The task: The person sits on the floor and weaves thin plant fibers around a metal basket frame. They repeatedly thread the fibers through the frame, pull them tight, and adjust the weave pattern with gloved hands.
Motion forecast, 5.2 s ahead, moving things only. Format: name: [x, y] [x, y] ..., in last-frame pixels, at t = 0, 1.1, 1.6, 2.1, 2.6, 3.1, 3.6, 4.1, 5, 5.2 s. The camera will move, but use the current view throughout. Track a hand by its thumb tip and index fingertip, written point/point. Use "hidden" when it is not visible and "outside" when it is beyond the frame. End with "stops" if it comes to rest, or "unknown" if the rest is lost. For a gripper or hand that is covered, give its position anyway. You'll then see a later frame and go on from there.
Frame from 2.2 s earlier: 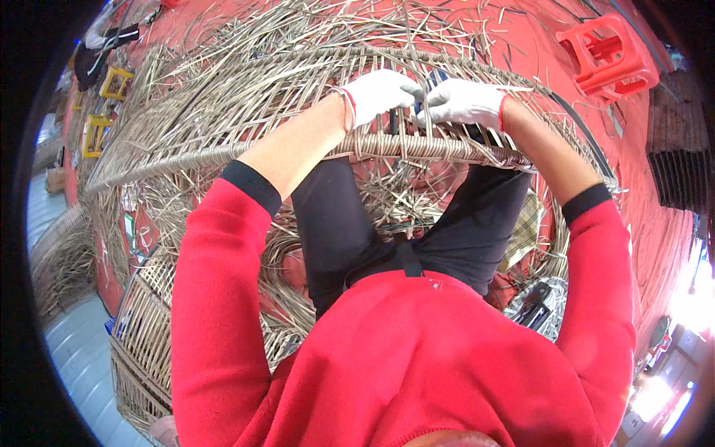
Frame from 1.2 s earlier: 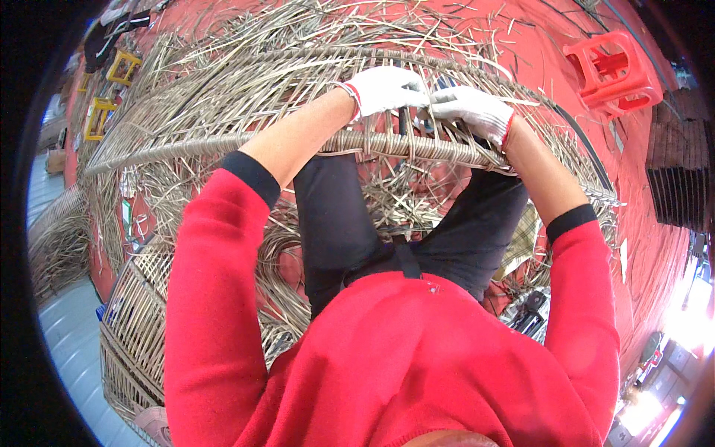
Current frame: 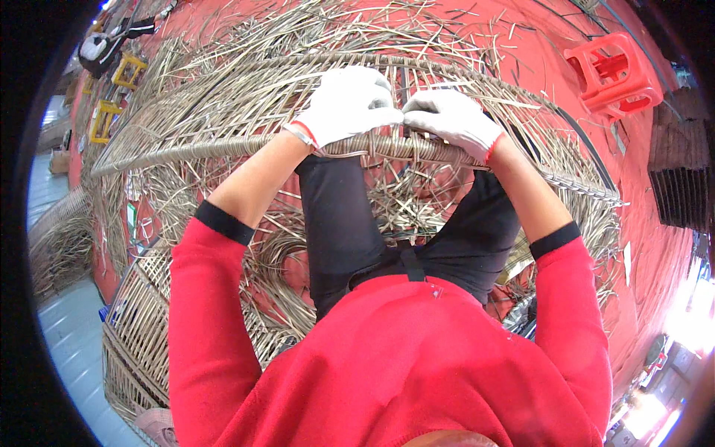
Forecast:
woven metal basket frame: [341, 106] [366, 108] [375, 115] [358, 116] [378, 111] [399, 114] [392, 113] [373, 109] [386, 102] [376, 102]
thin plant fiber strand: [400, 114] [371, 158] [355, 157] [358, 160] [340, 162] [323, 156] [328, 149] [335, 148] [208, 170] [194, 191]
left hand: [393, 115]/[373, 110] [333, 173]/[328, 197] [286, 155]/[288, 187] [289, 175]/[295, 199] [301, 168]/[291, 181] [289, 163]/[280, 178] [296, 154]/[288, 171] [298, 146]/[297, 170] [52, 201]/[45, 212] unknown
right hand: [407, 118]/[407, 119] [469, 173]/[473, 133] [424, 177]/[436, 160] [436, 184]/[441, 167] [469, 188]/[474, 177] [493, 191]/[503, 176] [495, 185]/[500, 181] [417, 177]/[411, 163] [517, 145]/[516, 142] [507, 145]/[509, 141]

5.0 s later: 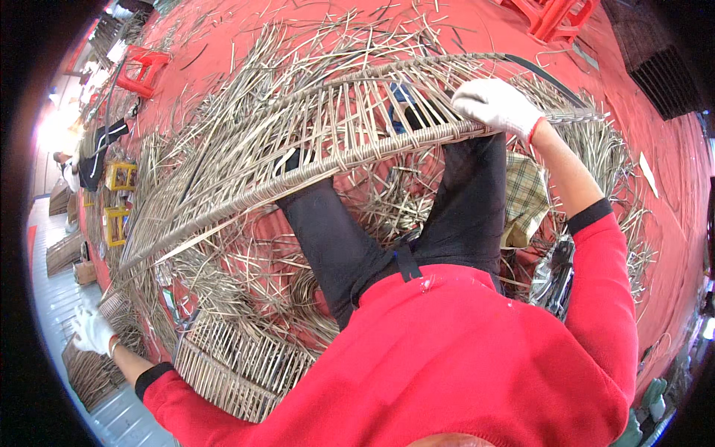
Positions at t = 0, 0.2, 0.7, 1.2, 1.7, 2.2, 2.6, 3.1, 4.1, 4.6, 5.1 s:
woven metal basket frame: [324, 125] [318, 129] [319, 130] [345, 120] [348, 115] [342, 114] [337, 115] [335, 120] [338, 119] [333, 119] [327, 124]
thin plant fiber strand: [207, 236] [202, 255] [271, 256] [442, 98] [452, 100] [440, 104] [425, 90] [411, 108] [384, 107] [390, 119] [395, 116]
right hand: [455, 107]/[458, 104] [448, 111]/[452, 106] [443, 103]/[444, 103] [438, 82]/[439, 88] [452, 73]/[452, 82] [443, 108]/[445, 110] [428, 79]/[435, 81] [420, 99]/[430, 101] [398, 114]/[395, 112] [399, 124]/[386, 125] [399, 121]/[395, 123]

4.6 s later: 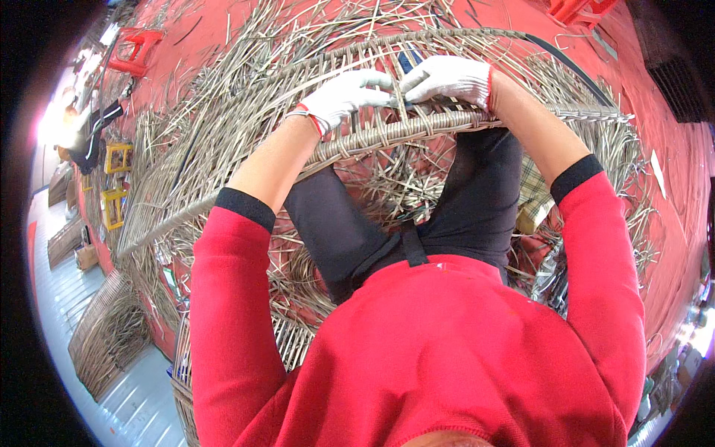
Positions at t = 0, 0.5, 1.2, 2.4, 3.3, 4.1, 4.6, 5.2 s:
woven metal basket frame: [335, 95] [328, 100] [309, 108] [308, 109] [289, 120] [314, 102] [322, 97] [308, 113]
thin plant fiber strand: [399, 95] [404, 91] [353, 82] [366, 87] [191, 164] [331, 116] [312, 76] [304, 147]
left hand: [389, 103]/[395, 86] [392, 103]/[398, 86] [337, 87]/[339, 76] [346, 86]/[360, 83] [112, 208]/[106, 215] [330, 136]/[316, 111] [307, 92]/[318, 129] [279, 188]/[288, 225]
right hand: [409, 103]/[395, 103] [410, 99]/[405, 101] [358, 94]/[371, 95] [373, 84]/[379, 83] [364, 77]/[355, 78] [344, 129]/[341, 117] [437, 85]/[442, 82] [432, 143]/[431, 115]

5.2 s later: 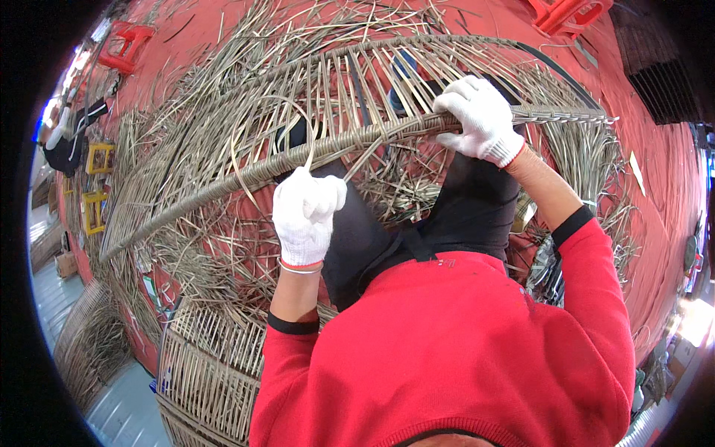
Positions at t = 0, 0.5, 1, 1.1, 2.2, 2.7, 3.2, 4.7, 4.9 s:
woven metal basket frame: [318, 103] [319, 100] [328, 96] [330, 92] [361, 87] [350, 80] [367, 79] [349, 83] [348, 84]
thin plant fiber strand: [307, 140] [309, 149] [315, 148] [298, 148] [289, 175] [263, 171] [412, 174] [317, 133] [312, 134]
left hand: [292, 173]/[299, 213] [285, 181]/[296, 219] [292, 174]/[301, 213] [282, 169]/[292, 211] [303, 210]/[299, 210] [264, 193]/[252, 194] [403, 186]/[419, 169] [292, 122]/[311, 146] [297, 126]/[299, 144]
right hand: [438, 137]/[440, 110] [424, 136]/[429, 113] [431, 140]/[434, 118] [448, 136]/[451, 110] [492, 129]/[506, 115] [443, 123]/[438, 100] [455, 129]/[450, 104] [489, 123]/[496, 110] [455, 135]/[457, 118]

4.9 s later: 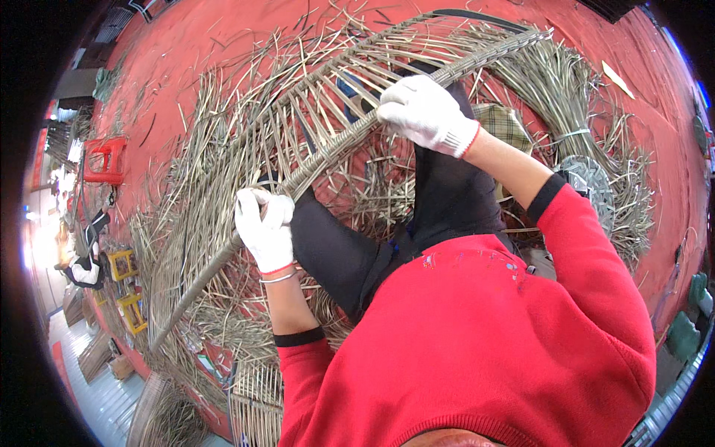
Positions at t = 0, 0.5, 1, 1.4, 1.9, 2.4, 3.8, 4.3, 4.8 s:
woven metal basket frame: [279, 136] [267, 151] [263, 156] [264, 159] [266, 153] [269, 142] [297, 120] [314, 98] [322, 105]
thin plant fiber strand: [268, 190] [219, 220] [281, 250] [309, 197] [300, 212] [270, 220] [262, 253] [222, 259] [187, 282]
left hand: [253, 189]/[262, 203] [199, 183]/[202, 177] [307, 231]/[292, 220] [317, 193]/[301, 190] [297, 217]/[288, 215] [233, 212]/[260, 233] [214, 230]/[235, 247] [215, 237]/[217, 249] [192, 260]/[187, 273]
right hand: [393, 133]/[385, 118] [355, 147]/[338, 120] [325, 166]/[323, 139] [322, 165]/[325, 137] [324, 169]/[327, 142] [345, 162]/[326, 141] [367, 151]/[348, 129] [544, 32]/[524, 38] [484, 21]/[477, 24]

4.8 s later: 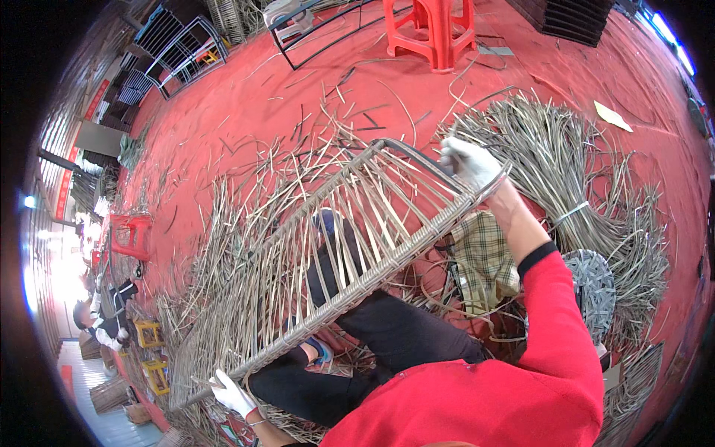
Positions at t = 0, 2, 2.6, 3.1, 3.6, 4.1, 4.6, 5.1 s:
woven metal basket frame: [302, 268] [305, 310] [303, 332] [297, 349] [308, 362] [308, 353] [306, 332] [306, 325]
thin plant fiber strand: hidden [533, 204] [530, 317] [483, 364] [513, 356] [476, 285] [424, 266] [423, 268]
left hand: [216, 369]/[212, 375] [397, 324]/[393, 300] [370, 366]/[364, 345] [369, 372]/[363, 349] [374, 391]/[372, 374] [380, 398]/[372, 381] [384, 393]/[385, 381] [384, 389]/[388, 377]
right hand: [451, 138]/[444, 144] [574, 116]/[563, 118] [592, 312]/[589, 303] [620, 303]/[598, 357] [648, 323]/[634, 335] [497, 189]/[489, 208] [380, 178]/[382, 181] [372, 175]/[378, 180]

